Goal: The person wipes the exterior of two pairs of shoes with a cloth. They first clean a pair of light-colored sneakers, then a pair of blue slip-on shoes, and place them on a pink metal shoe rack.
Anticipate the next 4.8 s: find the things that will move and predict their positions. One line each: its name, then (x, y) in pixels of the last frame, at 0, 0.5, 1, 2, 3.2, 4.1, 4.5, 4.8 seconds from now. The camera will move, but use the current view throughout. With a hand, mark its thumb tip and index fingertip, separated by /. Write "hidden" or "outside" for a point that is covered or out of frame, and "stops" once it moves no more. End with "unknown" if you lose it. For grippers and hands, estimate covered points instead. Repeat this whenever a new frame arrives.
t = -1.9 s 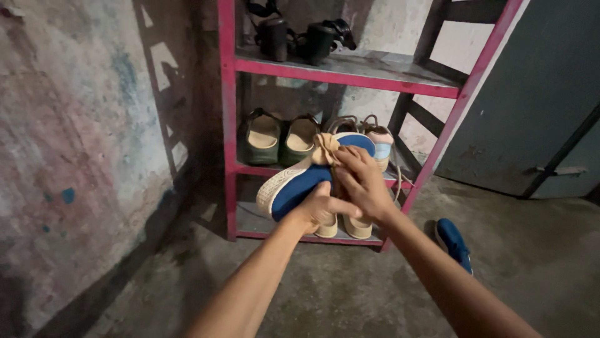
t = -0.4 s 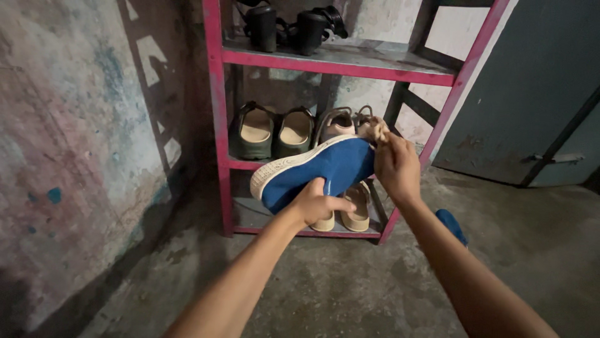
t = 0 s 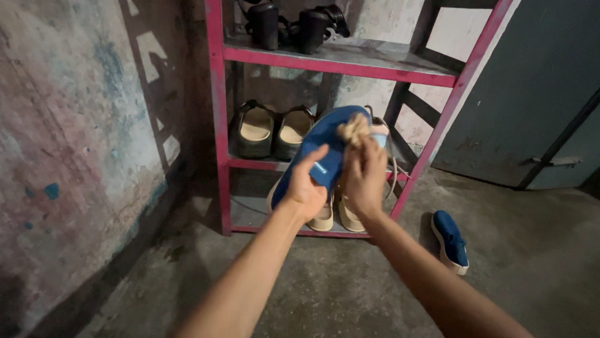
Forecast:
blue slip-on shoe: (319, 160) (316, 154) (316, 140) (332, 151) (327, 156) (289, 169) (298, 152) (299, 158)
beige cloth: (354, 131) (337, 128) (339, 152) (372, 120) (342, 127) (313, 150) (275, 178) (306, 169)
left hand: (323, 148)/(332, 145) (284, 135)/(312, 136) (267, 129)/(307, 124) (284, 129)/(329, 131) (296, 130)/(335, 129) (326, 206)/(326, 199) (314, 188)/(313, 172) (325, 183)/(324, 170)
right hand: (353, 152)/(358, 135) (339, 148)/(347, 131) (333, 175)/(336, 156) (367, 135)/(368, 119) (349, 147)/(350, 130) (332, 169)/(319, 149) (293, 199)/(279, 182) (323, 188)/(309, 169)

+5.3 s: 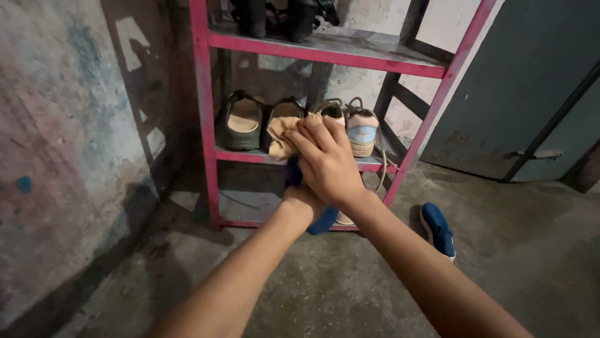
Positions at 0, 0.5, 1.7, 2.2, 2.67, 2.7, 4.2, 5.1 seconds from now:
blue slip-on shoe: (296, 175) (290, 159) (302, 163) (311, 156) (294, 139) (296, 140) (307, 154) (294, 159)
beige cloth: (285, 137) (316, 143) (306, 138) (350, 124) (302, 171) (306, 167) (348, 127) (301, 144)
left hand: (329, 194)/(334, 171) (316, 191)/(319, 184) (278, 113)/(317, 126) (261, 118)/(317, 124) (239, 129)/(291, 130) (242, 128)/(293, 129) (259, 131)/(307, 132) (258, 124)/(298, 135)
right hand: (305, 155)/(295, 129) (331, 162)/(325, 138) (324, 160)/(317, 134) (350, 150)/(356, 124) (304, 187)/(304, 164) (308, 181)/(309, 159) (347, 132)/(344, 123) (312, 158)/(306, 141)

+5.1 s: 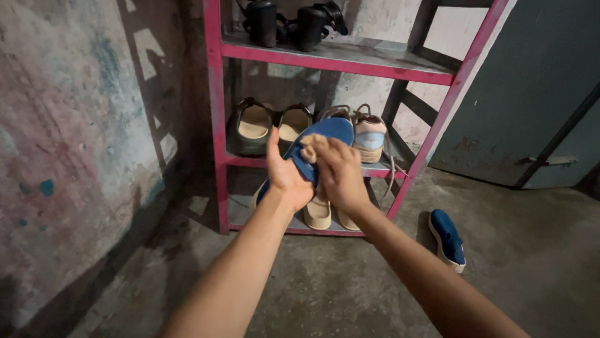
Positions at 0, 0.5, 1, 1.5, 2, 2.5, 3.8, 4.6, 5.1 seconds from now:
blue slip-on shoe: (305, 161) (314, 166) (296, 170) (315, 179) (291, 181) (290, 227) (323, 212) (307, 231) (281, 279)
blue slip-on shoe: (447, 240) (447, 240) (447, 240) (447, 240) (447, 240) (447, 240) (445, 232) (453, 260) (376, 257)
beige cloth: (312, 147) (339, 136) (311, 149) (361, 163) (316, 206) (317, 271) (454, 286) (450, 312) (396, 309)
left hand: (270, 128)/(309, 138) (288, 128)/(338, 137) (286, 132)/(326, 147) (289, 140)/(333, 154) (264, 181)/(292, 177) (265, 243)/(279, 237) (304, 236)/(293, 255) (288, 250)/(284, 269) (342, 217)/(345, 232)
right hand: (322, 161)/(317, 144) (343, 148)/(340, 135) (322, 165)/(315, 147) (368, 153)/(371, 142) (315, 205)/(313, 204) (305, 247)/(308, 258) (436, 264)/(457, 246) (433, 296)/(437, 296) (373, 302)/(389, 281)

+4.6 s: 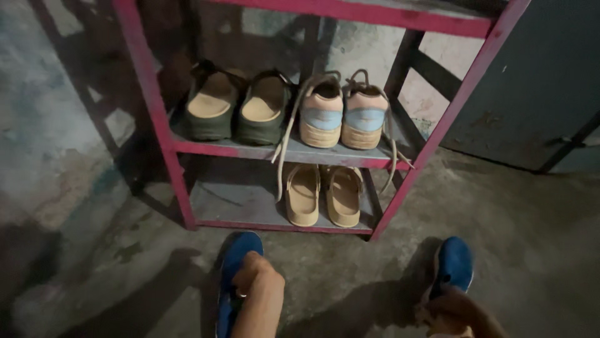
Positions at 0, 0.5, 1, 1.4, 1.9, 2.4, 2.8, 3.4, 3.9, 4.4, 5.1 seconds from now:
blue slip-on shoe: (234, 282) outside stops
blue slip-on shoe: (452, 274) (350, 291) (261, 242) (234, 260) (261, 228) (281, 202) (286, 205) (295, 180) (260, 205) (247, 197) (262, 201)
beige cloth: (442, 324) outside outside (320, 337) (320, 325) (321, 311) (349, 175) (294, 180) (319, 124) (237, 190) (195, 241)
left hand: (254, 257)/(249, 277) (321, 219)/(326, 235) (308, 195)/(321, 198) (284, 205)/(296, 207) (281, 202)/(293, 203) (287, 189)/(292, 198) (277, 187)/(286, 184) (276, 149)/(309, 160) (320, 203)/(330, 183) (322, 230)/(307, 186) (315, 246)/(317, 214)
right hand: (425, 305)/(429, 305) (348, 332)/(371, 303) (302, 314)/(310, 304) (287, 297)/(299, 293) (303, 323)/(307, 297) (325, 296)/(317, 270) (361, 178)/(372, 156) (304, 207)/(308, 181) (334, 140)/(334, 119) (253, 195)/(244, 181) (223, 257)/(209, 250)

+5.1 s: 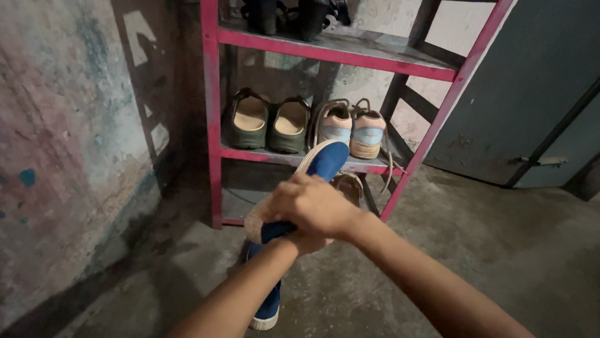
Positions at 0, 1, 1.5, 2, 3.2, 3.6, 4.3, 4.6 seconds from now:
blue slip-on shoe: (302, 186) (308, 196) (310, 180) (315, 187) (295, 173) (284, 165) (303, 188) (320, 196)
beige cloth: (265, 207) (336, 143) (316, 149) (353, 146) (308, 162) (301, 184) (335, 183) (341, 174)
left hand: (334, 229)/(334, 205) (348, 224)/(335, 188) (330, 187)/(333, 176) (305, 163)/(321, 162) (264, 147)/(290, 142) (245, 143)/(275, 140) (321, 161)/(321, 174) (318, 161)/(327, 181)
right hand: (285, 217)/(274, 213) (345, 154)/(340, 141) (331, 159)/(326, 143) (362, 146)/(362, 136) (318, 178)/(316, 162) (293, 224)/(313, 182) (325, 199)/(329, 178) (336, 189)/(333, 167)

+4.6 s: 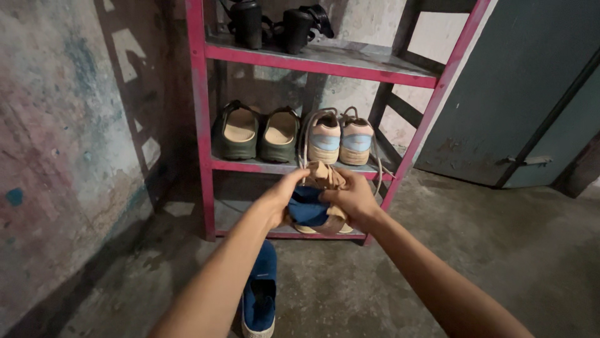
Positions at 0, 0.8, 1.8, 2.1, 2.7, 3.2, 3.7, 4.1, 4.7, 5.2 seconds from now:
blue slip-on shoe: (307, 205) (311, 202) (294, 180) (303, 176) (290, 200) (291, 201) (315, 195) (308, 191) (304, 196) (326, 199)
beige cloth: (327, 183) (324, 175) (301, 212) (296, 227) (299, 177) (327, 200) (347, 213) (337, 202) (322, 229) (355, 170)
left hand: (305, 171)/(315, 190) (294, 153)/(322, 173) (273, 144)/(287, 145) (279, 140)/(289, 141) (288, 148)/(311, 163) (328, 220)/(322, 185) (323, 245)/(335, 222) (328, 198)/(330, 203) (286, 184)/(298, 187) (309, 183)/(326, 182)
right hand: (322, 198)/(320, 176) (324, 177)/(324, 174) (302, 220)/(303, 194) (302, 232)/(294, 213) (311, 188)/(310, 173) (325, 179)/(327, 182) (328, 200)/(331, 202) (328, 197)/(332, 193) (317, 210)/(317, 209) (349, 170)/(366, 163)

